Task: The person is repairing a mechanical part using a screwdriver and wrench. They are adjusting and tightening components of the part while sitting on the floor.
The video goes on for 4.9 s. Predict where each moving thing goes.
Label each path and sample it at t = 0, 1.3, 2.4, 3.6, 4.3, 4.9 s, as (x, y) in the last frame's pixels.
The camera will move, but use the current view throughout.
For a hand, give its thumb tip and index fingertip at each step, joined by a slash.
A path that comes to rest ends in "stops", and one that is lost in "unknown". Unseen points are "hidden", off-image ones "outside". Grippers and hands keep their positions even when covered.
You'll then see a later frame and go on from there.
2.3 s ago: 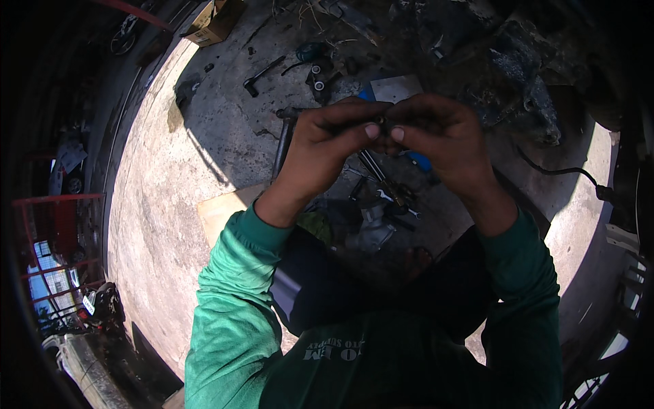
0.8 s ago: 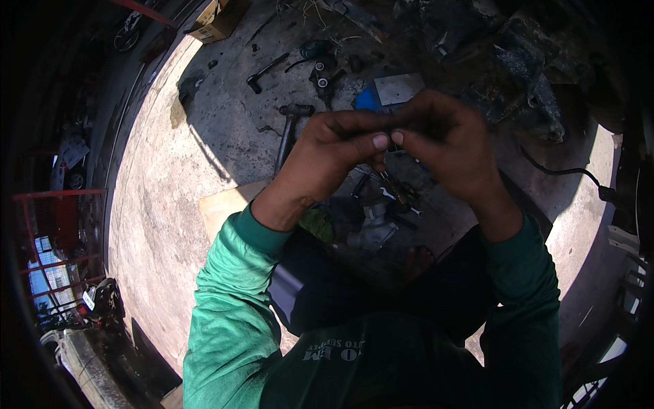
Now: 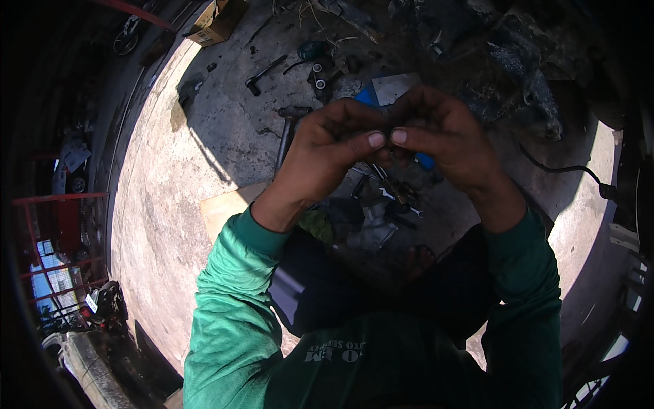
small dark cylindrical metal part: (387, 134) (379, 122) (381, 122) (388, 119) stops
left hand: (379, 136)/(385, 123) (372, 125)/(366, 113) (369, 123)/(371, 110) (375, 136)/(382, 118) (378, 138)/(388, 122) (377, 135)/(387, 119)
right hand: (393, 133)/(392, 118) (387, 130)/(383, 121) (390, 128)/(391, 123) (400, 117)/(396, 111) stops

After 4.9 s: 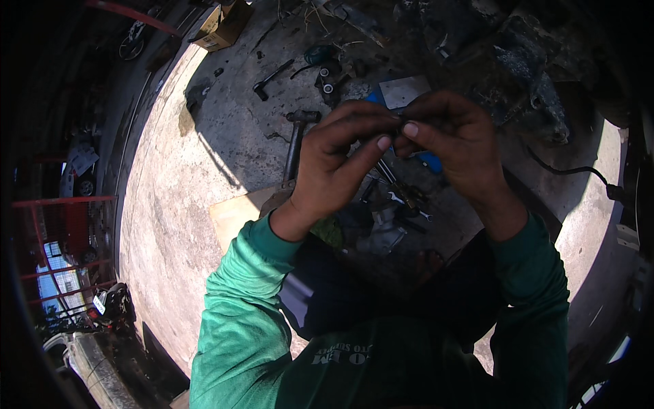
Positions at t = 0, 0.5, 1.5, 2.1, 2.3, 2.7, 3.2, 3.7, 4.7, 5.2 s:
small dark cylindrical metal part: (396, 123) (394, 124) (393, 129) (392, 129) (391, 129) (392, 129) (392, 134) (388, 136) (414, 180) (420, 183)
screwdriver with black and yellow handle: (418, 194) (418, 194) (418, 194) (418, 194) (418, 194) (418, 194) (418, 194) (418, 194) (429, 205) (482, 191)
left hand: (385, 141)/(395, 125) (382, 140)/(392, 127) (387, 139)/(380, 122) (386, 138)/(382, 124) (386, 137)/(381, 125) (385, 136)/(379, 126) (380, 142)/(383, 132) (380, 146)/(378, 133) (410, 179)/(416, 175) (414, 182)/(422, 178)
right hand: (409, 125)/(407, 116) (407, 129)/(401, 118) (407, 126)/(392, 122) (403, 126)/(394, 122) (403, 127)/(393, 123) (400, 128)/(390, 124) (402, 133)/(395, 128) (396, 132)/(390, 126) (445, 213)/(446, 207) (461, 215)/(461, 211)

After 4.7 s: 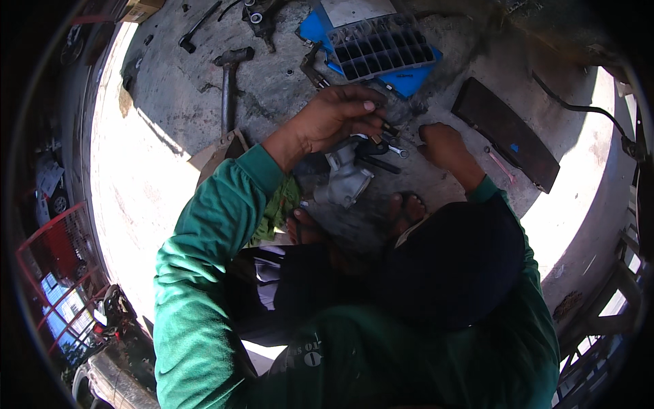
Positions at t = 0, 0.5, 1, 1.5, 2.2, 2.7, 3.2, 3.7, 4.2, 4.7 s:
small dark cylindrical metal part: (378, 105) (386, 109) (397, 116) (401, 118) (401, 121) (403, 120) (406, 120) (403, 122) (393, 123) (411, 134)
screwdriver with black and yellow handle: (403, 137) (474, 120) (507, 119) (506, 130) (489, 130) (461, 124) (469, 126) (478, 136) (455, 128) (435, 107)
left hand: (371, 104)/(381, 99) (378, 108)/(390, 102) (389, 113)/(399, 106) (394, 117)/(403, 111) (392, 118)/(401, 111) (394, 119)/(405, 110) (397, 118)/(410, 113) (398, 118)/(396, 117) (392, 119)/(392, 125) (412, 133)/(409, 137)
right hand: (423, 147)/(425, 139) (446, 151)/(446, 145) (461, 118)/(471, 104) (453, 123)/(464, 113) (458, 125)/(460, 114) (447, 125)/(442, 116) (459, 127)/(456, 117) (455, 132)/(456, 123) (436, 160)/(436, 153) (417, 137)/(416, 127)

